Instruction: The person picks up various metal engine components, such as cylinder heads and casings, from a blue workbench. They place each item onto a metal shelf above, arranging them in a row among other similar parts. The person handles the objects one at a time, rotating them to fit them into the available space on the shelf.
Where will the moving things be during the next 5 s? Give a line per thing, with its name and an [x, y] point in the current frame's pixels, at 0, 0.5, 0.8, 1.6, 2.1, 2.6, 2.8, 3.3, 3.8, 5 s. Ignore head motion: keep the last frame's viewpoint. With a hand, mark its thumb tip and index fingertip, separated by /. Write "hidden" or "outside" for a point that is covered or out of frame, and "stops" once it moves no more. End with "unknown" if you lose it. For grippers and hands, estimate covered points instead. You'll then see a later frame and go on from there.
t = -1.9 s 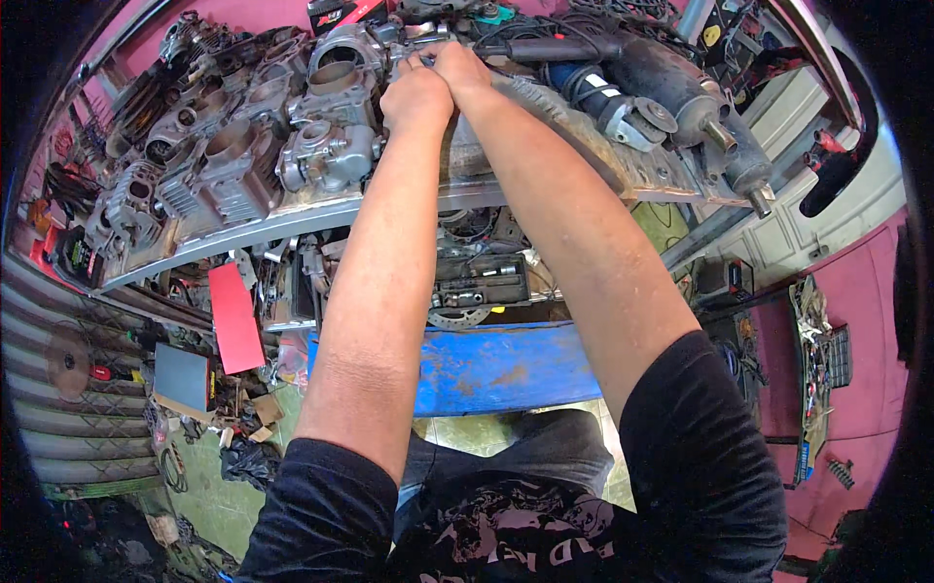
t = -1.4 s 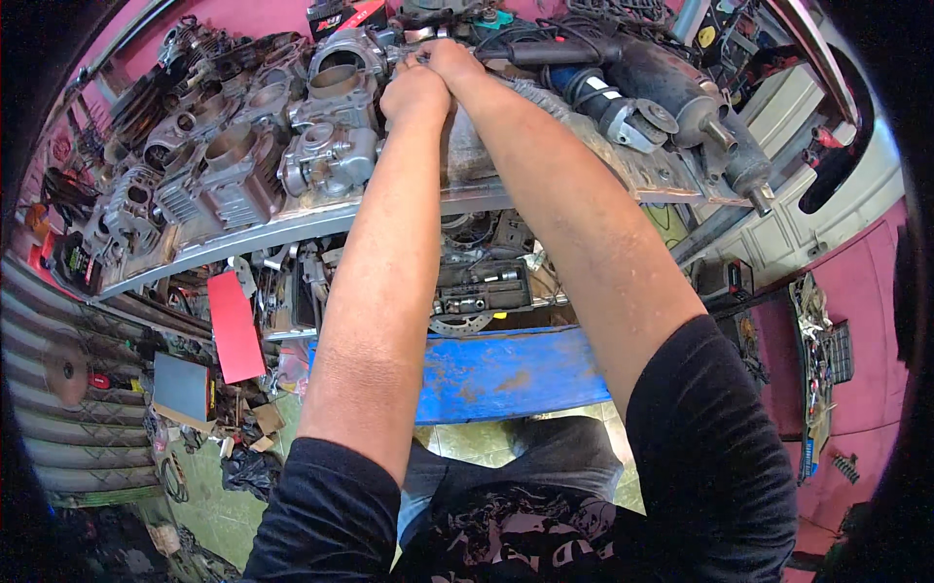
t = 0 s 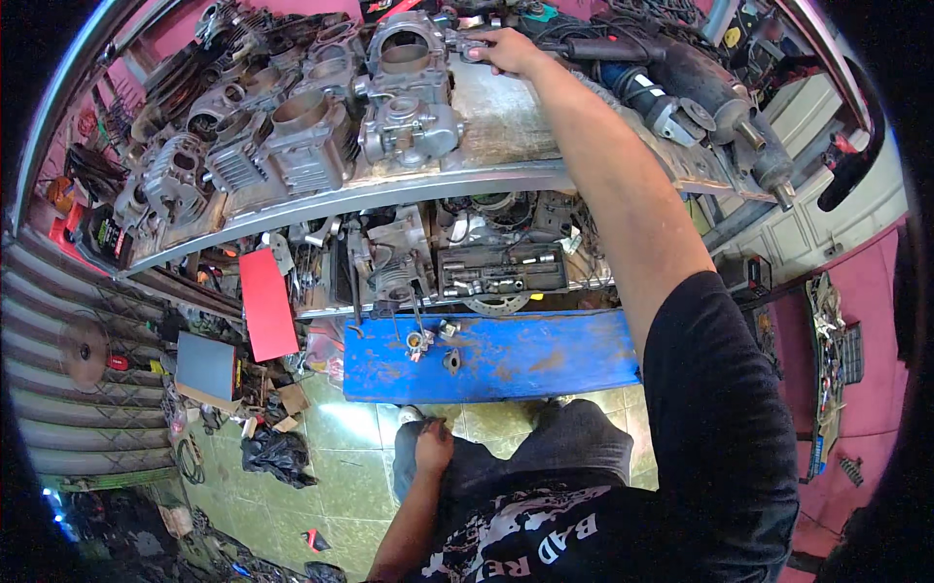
shiny silver throttle body: [419, 343] [419, 343] [419, 343] [415, 363] [476, 349] [516, 107] [520, 102] [514, 108] stops
long flat metal file: [609, 124] [609, 124] [609, 124] [609, 124] [609, 124] [609, 124] [610, 124] [612, 123] [564, 79] [520, 66]
left hand: [447, 429]/[443, 419] [450, 424]/[443, 412] [445, 401]/[419, 377] [423, 379]/[407, 365] [467, 377]/[444, 337] [518, 134]/[478, 106] [511, 133]/[474, 103] [535, 137]/[489, 120] [531, 136]/[493, 124] [526, 132]/[498, 115]
right hand: [464, 55]/[464, 39] [496, 163]/[490, 129] [467, 373]/[466, 352] [426, 369]/[422, 363] [498, 365]/[492, 350] [533, 127]/[533, 87] [541, 133]/[543, 82] [623, 152]/[630, 140] [613, 142]/[612, 98] [564, 129]/[559, 91]

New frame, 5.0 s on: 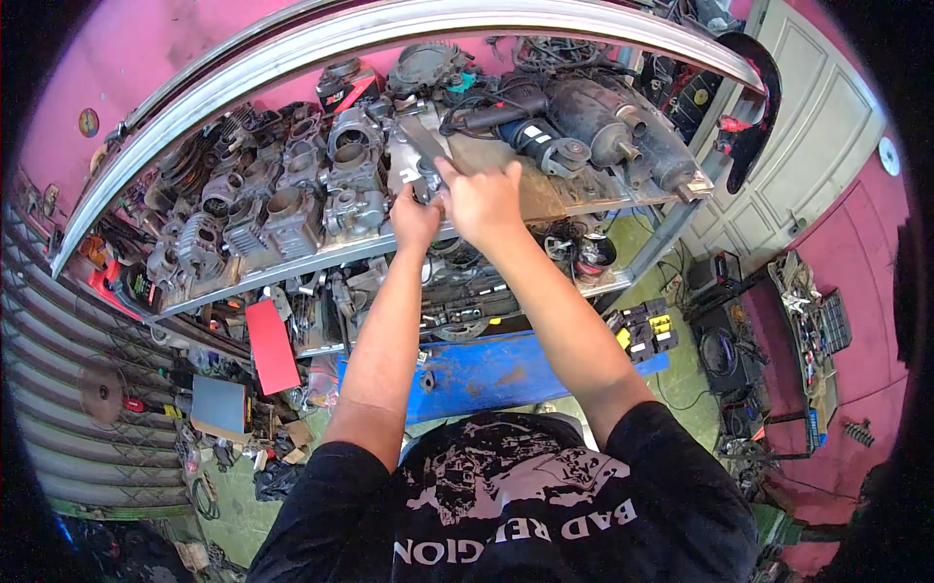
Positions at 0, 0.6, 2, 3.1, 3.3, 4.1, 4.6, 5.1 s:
long flat metal file: [428, 149] [456, 178] [480, 209] [476, 185] [481, 181] [451, 177] [447, 182] [450, 184]
right hand: [452, 195]/[447, 168] [466, 216]/[472, 186] [484, 238]/[488, 220] [487, 221]/[491, 199] [489, 221]/[495, 194] [479, 229]/[468, 192] [468, 229]/[458, 194] [475, 229]/[462, 197]

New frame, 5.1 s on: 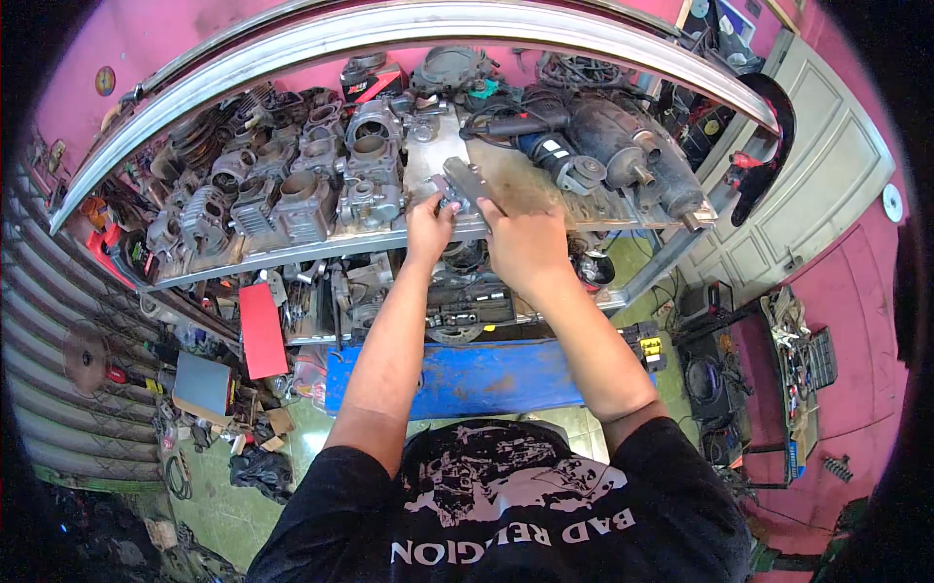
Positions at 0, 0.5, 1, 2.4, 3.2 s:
shiny silver throttle body: [445, 194] [445, 194] [449, 194] [463, 181] [452, 187]
long flat metal file: [470, 187] [467, 185] [477, 188] [488, 152] [470, 172]
left hand: [454, 203]/[449, 193] [453, 205]/[452, 194] [456, 206]/[450, 194] [461, 166]/[457, 188] [435, 178]/[449, 189]
right hand: [493, 234]/[483, 201] [490, 236]/[479, 200] [494, 233]/[490, 199] [499, 213]/[504, 174] [487, 226]/[486, 188]

